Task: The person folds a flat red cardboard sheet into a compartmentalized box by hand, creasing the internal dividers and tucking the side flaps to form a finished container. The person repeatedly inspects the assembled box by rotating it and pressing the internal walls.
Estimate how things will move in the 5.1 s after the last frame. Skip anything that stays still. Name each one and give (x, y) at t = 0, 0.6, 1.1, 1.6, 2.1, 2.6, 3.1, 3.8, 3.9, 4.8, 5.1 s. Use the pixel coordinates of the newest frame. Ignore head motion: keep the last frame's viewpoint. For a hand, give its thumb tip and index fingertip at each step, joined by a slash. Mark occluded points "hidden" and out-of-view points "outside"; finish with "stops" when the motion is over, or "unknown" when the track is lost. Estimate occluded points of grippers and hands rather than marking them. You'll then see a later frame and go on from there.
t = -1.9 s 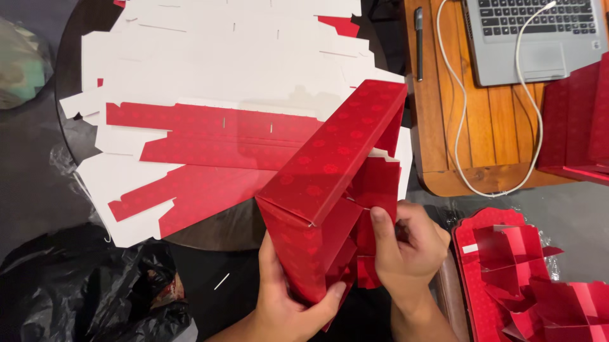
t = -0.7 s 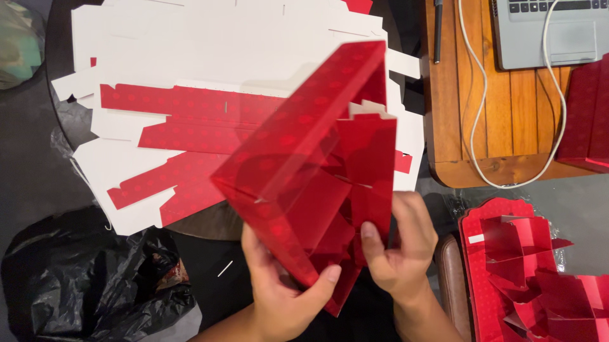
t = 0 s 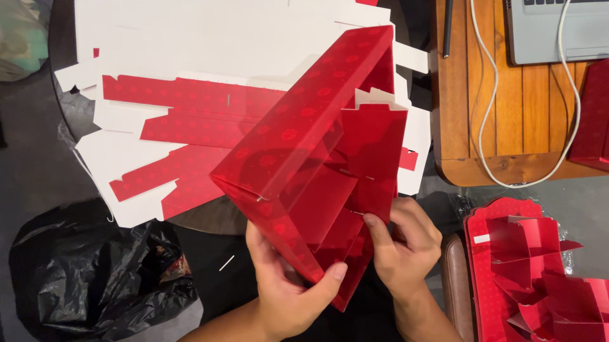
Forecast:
red cardboard box with dividers: (317, 171) (318, 175) (301, 167) (299, 167) (291, 160) (283, 149) (313, 149) (315, 153) (312, 151) (322, 161) (347, 178)
left hand: (338, 269)/(269, 204) (337, 266)/(269, 200) (323, 261)/(250, 197) (321, 266)/(238, 202) (316, 259)/(230, 195) (319, 252)/(224, 183) (332, 251)/(243, 190) (326, 249)/(246, 183) (324, 250)/(241, 187) (328, 260)/(253, 198) (343, 271)/(278, 205)
right hand: (366, 213)/(376, 209) (365, 213)/(371, 207) (371, 213)/(379, 205) (378, 220)/(386, 212) (358, 225)/(369, 205) (355, 229)/(362, 208) (352, 235)/(352, 204) (346, 238)/(346, 208) (345, 241)/(344, 207) (364, 234)/(377, 204) (382, 202)/(394, 185)

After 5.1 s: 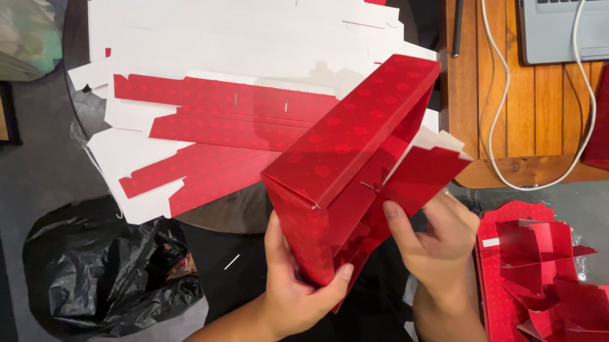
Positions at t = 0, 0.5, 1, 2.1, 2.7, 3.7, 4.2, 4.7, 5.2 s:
red cardboard box with dividers: (352, 176) (357, 180) (358, 181) (347, 177) (320, 157) (312, 151) stops
left hand: (347, 271)/(282, 203) (347, 266)/(294, 201) (349, 267)/(298, 201) (342, 267)/(280, 199) (329, 251)/(252, 180) (281, 158)/(244, 115) (301, 191)/(310, 176) stops
right hand: (388, 201)/(400, 183) (385, 200)/(393, 185) (379, 204)/(384, 188) (372, 214)/(376, 196) (373, 209)/(384, 206) (346, 179)/(342, 168) (337, 182)/(329, 164) (338, 187)/(333, 176) (334, 190)/(307, 165)

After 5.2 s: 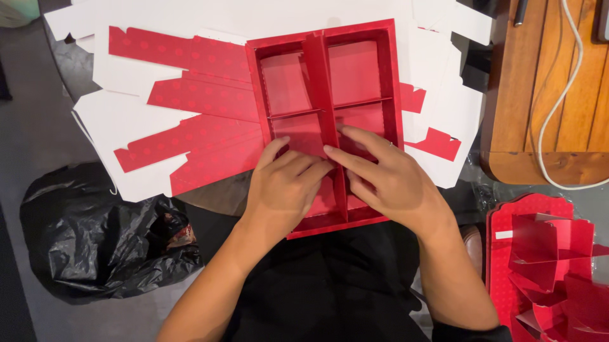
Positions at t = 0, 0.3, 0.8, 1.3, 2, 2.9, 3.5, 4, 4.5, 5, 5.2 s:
left hand: (318, 176)/(328, 164) (318, 175)/(328, 165) (323, 178)/(328, 163) (323, 175)/(327, 164) (341, 172)/(332, 137) (339, 159)/(331, 96) (334, 165)/(323, 95) (341, 166)/(328, 85) (312, 114)/(321, 90) (313, 120)/(311, 115) (314, 120)/(313, 114)
right hand: (354, 177)/(327, 148) (358, 176)/(332, 142) (346, 179)/(339, 151) (350, 171)/(344, 161) (355, 170)/(361, 151) (335, 142)/(340, 117) (333, 139)/(339, 118) (334, 142)/(346, 126) (345, 120)/(355, 103) (344, 120)/(347, 65) (337, 120)/(336, 73)

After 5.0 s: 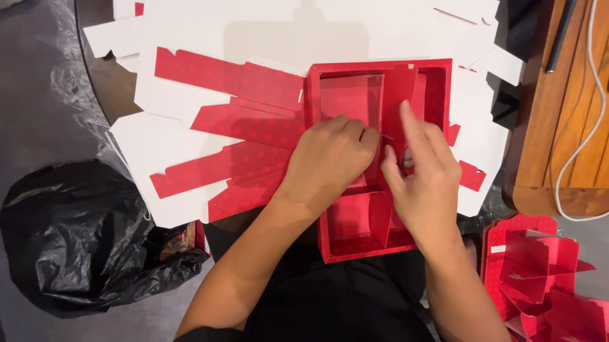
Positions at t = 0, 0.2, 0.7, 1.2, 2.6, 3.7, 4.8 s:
left hand: (357, 149)/(357, 145) (359, 149)/(358, 143) (357, 149)/(358, 143) (359, 147)/(362, 137) (366, 166)/(376, 137) (379, 230)/(384, 218) (385, 233)/(389, 225)
right hand: (391, 152)/(405, 103) (386, 153)/(394, 110) (380, 152)/(384, 107) (380, 154)/(384, 107) (384, 144)/(386, 109) (380, 143)/(379, 110) (378, 143)/(373, 109)

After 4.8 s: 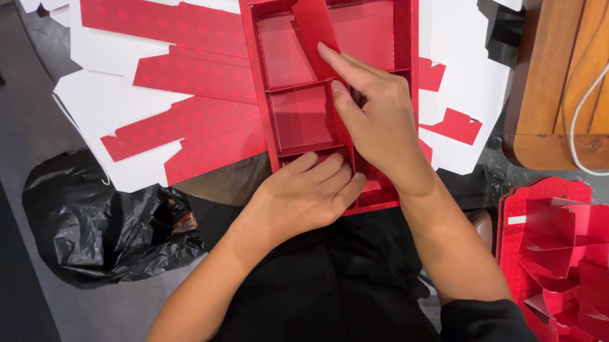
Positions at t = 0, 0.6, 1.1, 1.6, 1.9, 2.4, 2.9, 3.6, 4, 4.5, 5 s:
left hand: (348, 186)/(351, 177) (343, 183)/(341, 180) (317, 157)/(332, 133) (313, 90)/(323, 67) (311, 90)/(317, 75) (318, 82)/(317, 83) (322, 81)/(342, 49) (324, 57)/(340, 33) (324, 53)/(339, 33) (322, 53)/(342, 30) (330, 40)/outside
right hand: (335, 85)/(322, 42) (324, 85)/(316, 45) (325, 90)/(318, 39) (342, 101)/(341, 30) (338, 98)/(331, 25) (342, 90)/(354, 22) (341, 94)/(352, 66) (345, 106)/(360, 117) (347, 106)/(363, 120) (343, 105)/(361, 121) (341, 107)/(361, 121)

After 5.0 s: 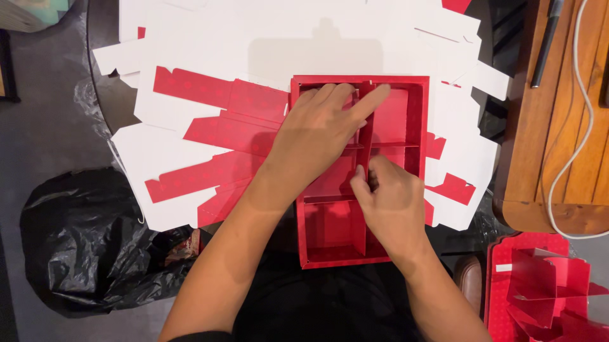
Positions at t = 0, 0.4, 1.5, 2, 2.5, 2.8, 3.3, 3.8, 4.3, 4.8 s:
red cardboard box with dividers: (360, 169) (358, 170) (407, 210) (430, 239) (411, 217) (424, 235) (449, 269) (434, 246) (408, 222) (451, 279)
left hand: (355, 118)/(377, 81) (343, 113)/(379, 75) (322, 210)/(321, 154) (336, 259)/(323, 208) (328, 260)/(305, 222) (340, 297)/(309, 278) (358, 323)/(325, 315) (347, 308)/(321, 289) (319, 276)/(301, 249) (337, 337)/(326, 328)
right hand: (358, 169)/(376, 183) (358, 169)/(373, 180) (396, 230)/(402, 208) (367, 249)/(361, 238) (352, 259)/(343, 243) (364, 299)/(357, 303) (379, 338)/(366, 319) (376, 316)/(365, 302) (349, 267)/(343, 260) (386, 327)/(396, 331)

